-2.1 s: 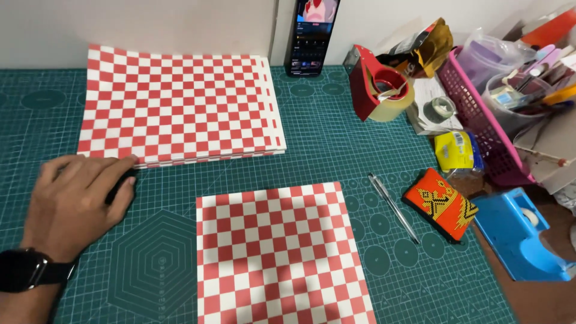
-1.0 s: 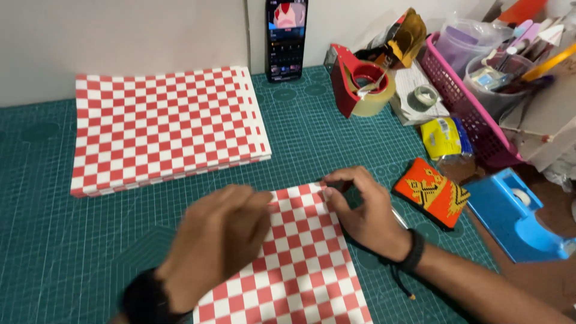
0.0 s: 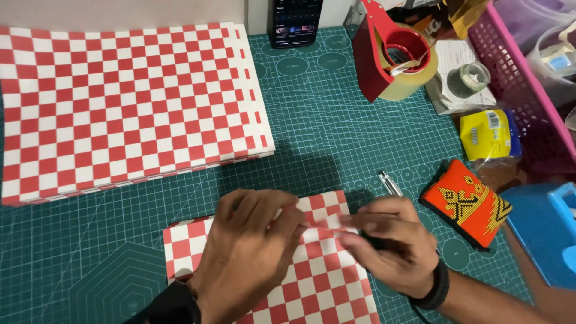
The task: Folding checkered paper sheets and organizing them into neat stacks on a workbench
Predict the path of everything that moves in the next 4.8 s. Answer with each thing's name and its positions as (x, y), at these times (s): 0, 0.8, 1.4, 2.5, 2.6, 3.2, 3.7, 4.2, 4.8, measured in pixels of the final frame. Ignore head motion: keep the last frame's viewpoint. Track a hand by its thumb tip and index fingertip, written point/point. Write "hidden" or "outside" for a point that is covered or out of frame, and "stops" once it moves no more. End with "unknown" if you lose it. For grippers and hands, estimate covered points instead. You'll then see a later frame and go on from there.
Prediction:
left hand: (299, 221)/(295, 226) (279, 225)/(297, 232) (288, 229)/(302, 233) (287, 227)/(297, 238) (289, 226)/(296, 237) (284, 230)/(296, 241) (286, 233)/(298, 243) (284, 231)/(296, 242) (292, 230)/(299, 236)
right hand: (340, 239)/(368, 226) (342, 207)/(366, 199) (344, 206)/(367, 202) (351, 219)/(376, 216) (350, 218)/(377, 213) (337, 214)/(360, 204) (336, 216)/(363, 207) (336, 213)/(355, 207) (361, 243)/(386, 261)

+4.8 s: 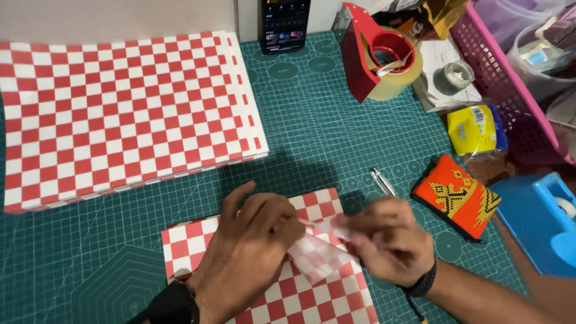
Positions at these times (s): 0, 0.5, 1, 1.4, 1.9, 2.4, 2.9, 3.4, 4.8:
right hand: (352, 237)/(377, 252) (342, 238)/(378, 250) (338, 235)/(368, 240) (336, 223)/(363, 224) (338, 228)/(371, 238) (351, 222)/(358, 216) (331, 207)/(350, 203) (332, 208)/(352, 201) (340, 222)/(367, 225)

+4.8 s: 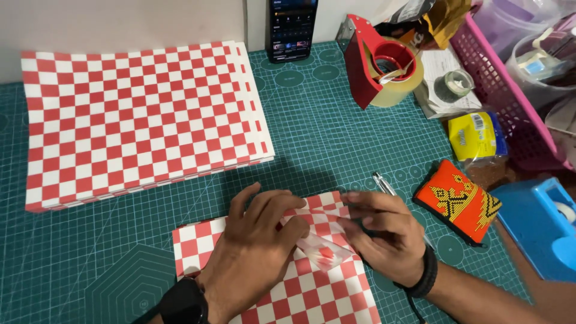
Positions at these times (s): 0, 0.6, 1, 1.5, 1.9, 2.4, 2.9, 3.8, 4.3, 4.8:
right hand: (344, 223)/(370, 226) (338, 209)/(359, 202) (337, 208)/(354, 204) (362, 220)/(356, 221) (338, 215)/(352, 209) (335, 209)/(355, 205) (344, 215)/(362, 212) (334, 208)/(355, 207) (336, 207)/(356, 205) (342, 206)/(357, 202)

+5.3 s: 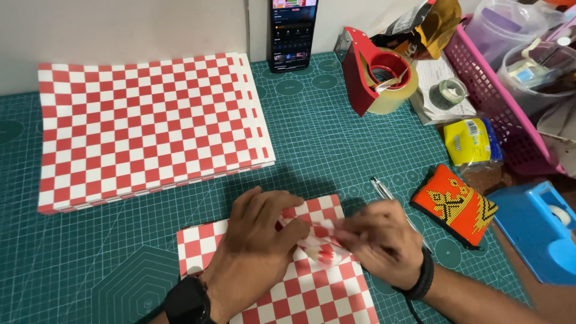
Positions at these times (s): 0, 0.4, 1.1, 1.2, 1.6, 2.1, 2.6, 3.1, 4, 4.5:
right hand: (336, 237)/(359, 239) (339, 207)/(354, 204) (347, 222)/(352, 226) (341, 246)/(360, 254) (338, 211)/(352, 208) (334, 212)/(348, 209) (335, 209)/(352, 205) (338, 233)/(363, 234) (336, 230)/(370, 221) (335, 212)/(350, 207)

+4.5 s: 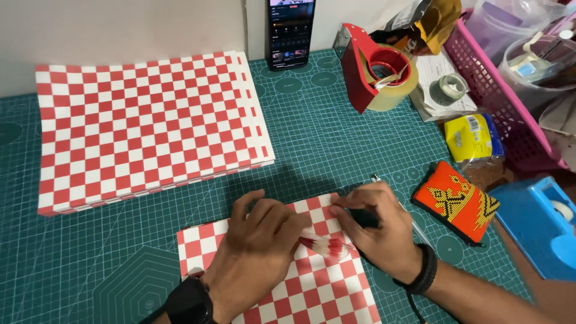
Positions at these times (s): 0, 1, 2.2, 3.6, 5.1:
right hand: (336, 210)/(351, 204) (347, 226)/(369, 229) (343, 212)/(352, 206) (343, 225)/(364, 226) (336, 209)/(349, 205)

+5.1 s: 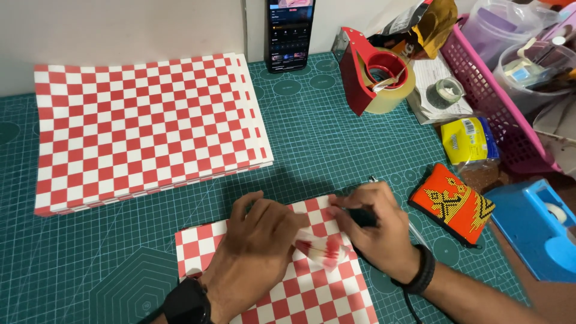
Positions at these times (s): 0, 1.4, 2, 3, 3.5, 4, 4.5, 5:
left hand: (281, 225)/(297, 227) (290, 228)/(300, 232) (290, 226)/(297, 232) (292, 230)/(297, 235) (285, 228)/(298, 229) (289, 227)/(298, 228) (291, 229)/(299, 235) (297, 228)/(298, 233)
right hand: (334, 210)/(347, 206) (344, 227)/(364, 233) (352, 223)/(353, 222) (351, 224)/(366, 232) (342, 232)/(363, 233) (339, 221)/(357, 219) (331, 209)/(344, 206) (348, 211)/(363, 211)

